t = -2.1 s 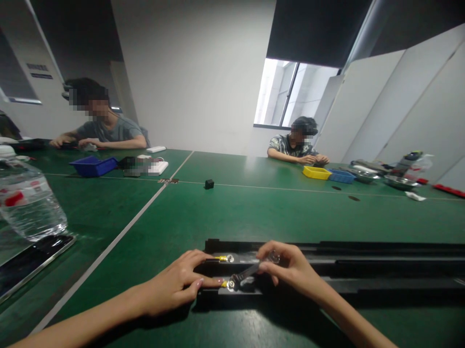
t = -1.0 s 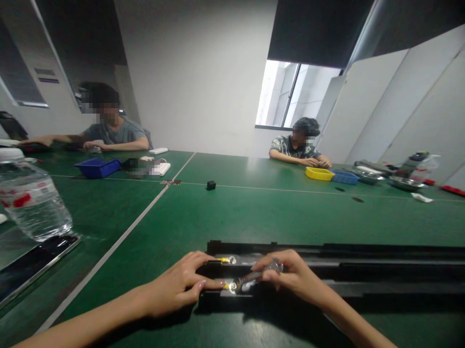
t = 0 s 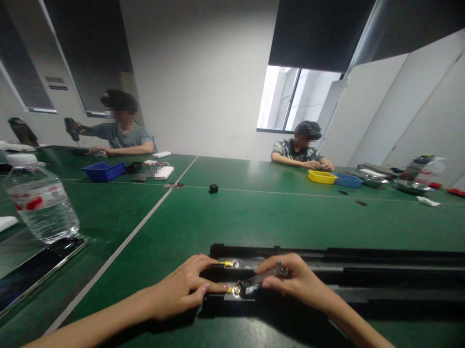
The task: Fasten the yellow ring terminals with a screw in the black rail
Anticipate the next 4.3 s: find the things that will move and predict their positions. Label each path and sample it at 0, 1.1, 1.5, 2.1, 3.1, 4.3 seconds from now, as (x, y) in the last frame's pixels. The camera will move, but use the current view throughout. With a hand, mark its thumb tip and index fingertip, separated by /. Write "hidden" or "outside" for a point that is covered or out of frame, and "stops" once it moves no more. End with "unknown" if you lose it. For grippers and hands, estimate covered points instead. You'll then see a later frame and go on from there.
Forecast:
right hand: (261, 283)/(255, 276) (262, 287)/(256, 278) (262, 283)/(256, 276) (262, 285)/(257, 280) (263, 284)/(257, 279) (263, 293)/(257, 284)

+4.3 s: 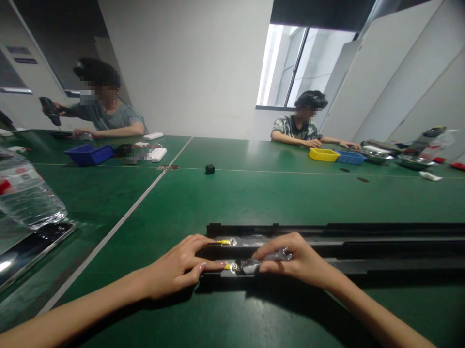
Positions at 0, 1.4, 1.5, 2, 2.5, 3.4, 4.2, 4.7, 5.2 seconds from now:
small silver wrench: (264, 259) (263, 259) (264, 258) (265, 259) (263, 257) (265, 258) (271, 272) stops
left hand: (208, 265)/(229, 268) (209, 262)/(229, 265) (209, 263)/(229, 264) (208, 264)/(228, 268) (208, 262)/(226, 264) (208, 265)/(225, 265) (206, 265)/(221, 263) (209, 275)/(222, 262) (216, 284)/(225, 261)
right hand: (260, 271)/(254, 262) (259, 266)/(254, 260) (259, 266)/(254, 260) (260, 265)/(253, 258) (261, 266)/(253, 258) (262, 267)/(252, 258) (262, 284)/(253, 273) (257, 286)/(257, 283) (256, 280)/(253, 279)

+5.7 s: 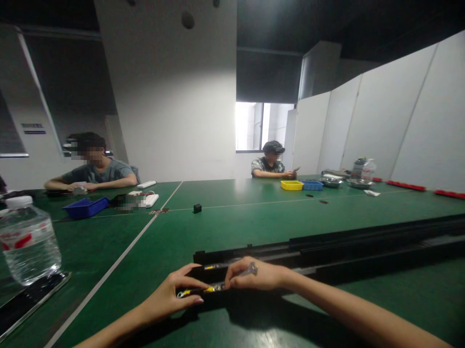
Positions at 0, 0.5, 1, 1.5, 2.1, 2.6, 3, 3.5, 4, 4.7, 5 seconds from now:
left hand: (203, 302)/(209, 291) (203, 301)/(197, 310) (204, 302)/(198, 311) (203, 303)/(196, 312) (203, 310)/(199, 312) (204, 307)/(200, 310) (204, 306)/(200, 310) (204, 306)/(200, 310) (202, 310)/(201, 307) (205, 307)/(202, 302) (204, 309)/(203, 301)
right hand: (234, 287)/(227, 292) (231, 287)/(226, 291) (230, 281)/(222, 285) (228, 280)/(229, 281) (228, 280)/(228, 282) (228, 280)/(228, 281) (229, 280)/(227, 281) (229, 281)/(230, 283) (230, 281)/(229, 283) (229, 281)/(227, 286) (229, 279)/(227, 286)

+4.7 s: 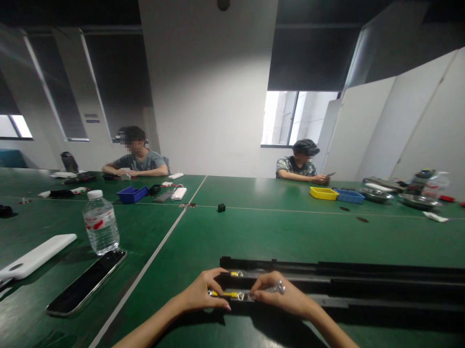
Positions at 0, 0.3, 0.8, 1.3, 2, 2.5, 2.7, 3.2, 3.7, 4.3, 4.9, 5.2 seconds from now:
small silver wrench: (266, 291) (266, 289) (267, 293) (267, 296) stops
left hand: (232, 314)/(228, 306) (230, 314)/(228, 306) (230, 312)/(227, 310) (230, 309)/(226, 310) (229, 310)/(231, 302) (229, 308)/(234, 298) (228, 307)/(236, 298) (228, 307)/(240, 297) stops
right hand: (255, 296)/(252, 299) (255, 295)/(252, 300) (257, 298)/(251, 299) (257, 299)/(253, 299) (257, 298)/(253, 300) (258, 298)/(252, 299) (257, 299)/(252, 299) (255, 310)/(248, 297) (253, 306)/(249, 303) (257, 301)/(249, 296) (256, 305)/(257, 299) (256, 305)/(258, 303)

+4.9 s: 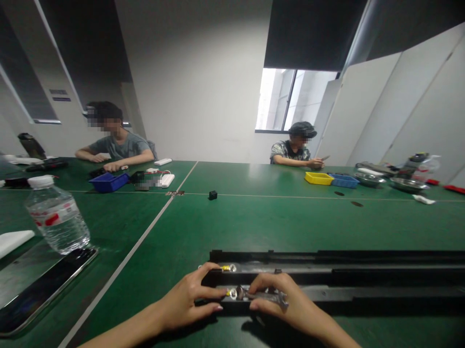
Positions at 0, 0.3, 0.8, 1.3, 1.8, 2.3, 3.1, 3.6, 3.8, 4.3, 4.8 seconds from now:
small silver wrench: (262, 297) (261, 298) (260, 300) (260, 296) (258, 299) (255, 295) (259, 282) stops
left hand: (219, 308)/(232, 296) (219, 307)/(232, 296) (219, 308)/(232, 297) (219, 308)/(232, 298) (219, 307)/(232, 297) (219, 306)/(231, 298) (213, 300)/(226, 294) stops
right hand: (250, 307)/(251, 298) (250, 306)/(252, 302) (246, 304)/(250, 304) (247, 300)/(246, 300) (240, 306)/(244, 304) (241, 293)/(246, 301) (253, 276)/(251, 283) stops

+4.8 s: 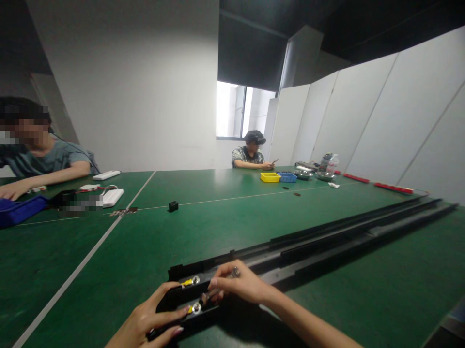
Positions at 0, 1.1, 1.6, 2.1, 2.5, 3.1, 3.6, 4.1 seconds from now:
small silver wrench: (220, 286) (220, 286) (221, 286) (220, 284) (219, 287) (220, 293) (220, 298) (219, 303)
right hand: (210, 283)/(211, 290) (210, 283)/(211, 290) (209, 283)/(210, 290) (209, 282)/(212, 289) (208, 285)/(210, 292) (206, 301)/(203, 299) (204, 322)/(201, 307) (204, 329)/(201, 313)

